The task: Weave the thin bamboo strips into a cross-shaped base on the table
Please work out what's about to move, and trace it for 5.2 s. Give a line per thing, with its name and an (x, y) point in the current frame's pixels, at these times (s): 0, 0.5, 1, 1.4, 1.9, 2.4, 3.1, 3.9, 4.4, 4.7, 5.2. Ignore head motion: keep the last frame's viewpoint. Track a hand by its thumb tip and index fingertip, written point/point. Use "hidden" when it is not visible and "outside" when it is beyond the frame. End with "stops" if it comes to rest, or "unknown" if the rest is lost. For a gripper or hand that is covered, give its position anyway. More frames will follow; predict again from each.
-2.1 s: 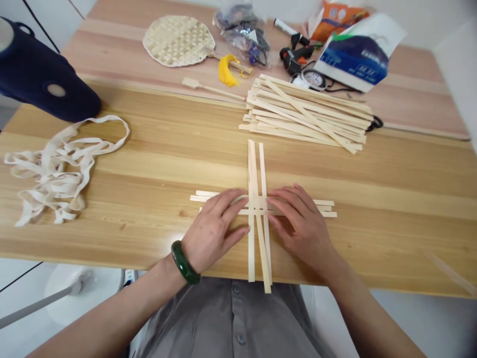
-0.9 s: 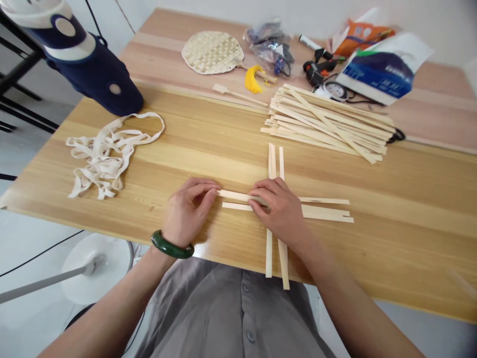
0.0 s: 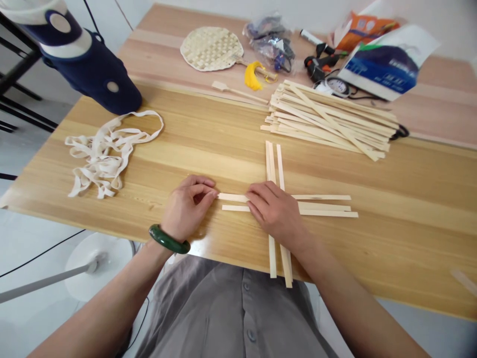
woven cross of bamboo strips: (277, 206) (277, 205) (283, 203) (285, 204) (273, 205) (267, 204) (272, 204) (271, 206) (269, 204) stops
left hand: (217, 190)/(217, 197) (218, 191)/(217, 200) (216, 192)/(220, 188) (256, 227)/(275, 220) (262, 216)/(273, 207) (258, 214)/(266, 206) (259, 223)/(263, 205) (266, 221)/(267, 205) (259, 218)/(268, 206) (256, 221)/(267, 209) (257, 222)/(264, 209)
right hand: (252, 198)/(245, 199) (249, 201)/(241, 204) (262, 202)/(253, 195) (337, 216)/(331, 211) (322, 216)/(317, 215) (316, 215)/(311, 215) (313, 216)/(310, 220) (315, 220)/(312, 223) (290, 204)/(282, 199) (282, 198)/(276, 193) (282, 199)/(277, 200)

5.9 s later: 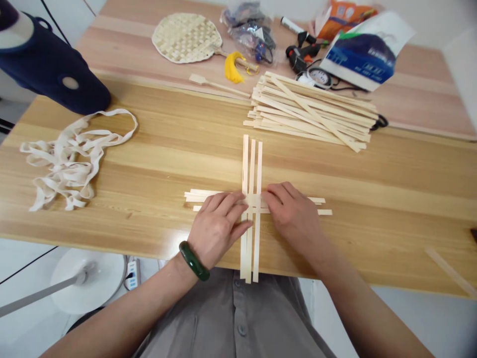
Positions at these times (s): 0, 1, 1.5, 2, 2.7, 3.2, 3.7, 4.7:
left hand: (250, 220)/(248, 208) (252, 226)/(252, 193) (241, 216)/(248, 201) (240, 212)/(247, 204) (240, 213)/(248, 204) (238, 214)/(248, 201) (240, 207)/(246, 202) (241, 208)/(246, 199)
right hand: (273, 197)/(264, 202) (262, 229)/(249, 220) (262, 227)/(249, 220) (264, 209)/(259, 204) (264, 210)/(259, 207) (262, 209)/(258, 196) (263, 208)/(258, 195) (269, 200)/(261, 191)

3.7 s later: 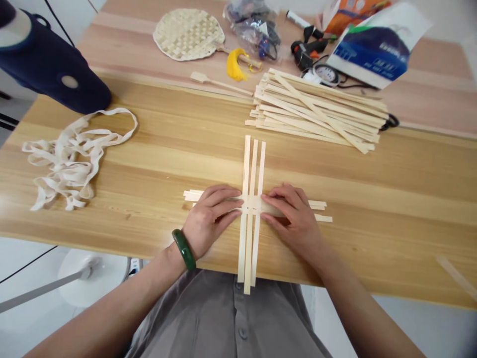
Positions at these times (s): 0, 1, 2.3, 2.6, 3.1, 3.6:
left hand: (241, 211)/(246, 205) (242, 211)/(247, 202) (214, 200)/(213, 199) (215, 201)/(220, 196) (218, 195)/(222, 201) (228, 198)/(229, 201)
right hand: (264, 212)/(259, 198) (271, 204)/(262, 194) (245, 217)/(242, 179) stops

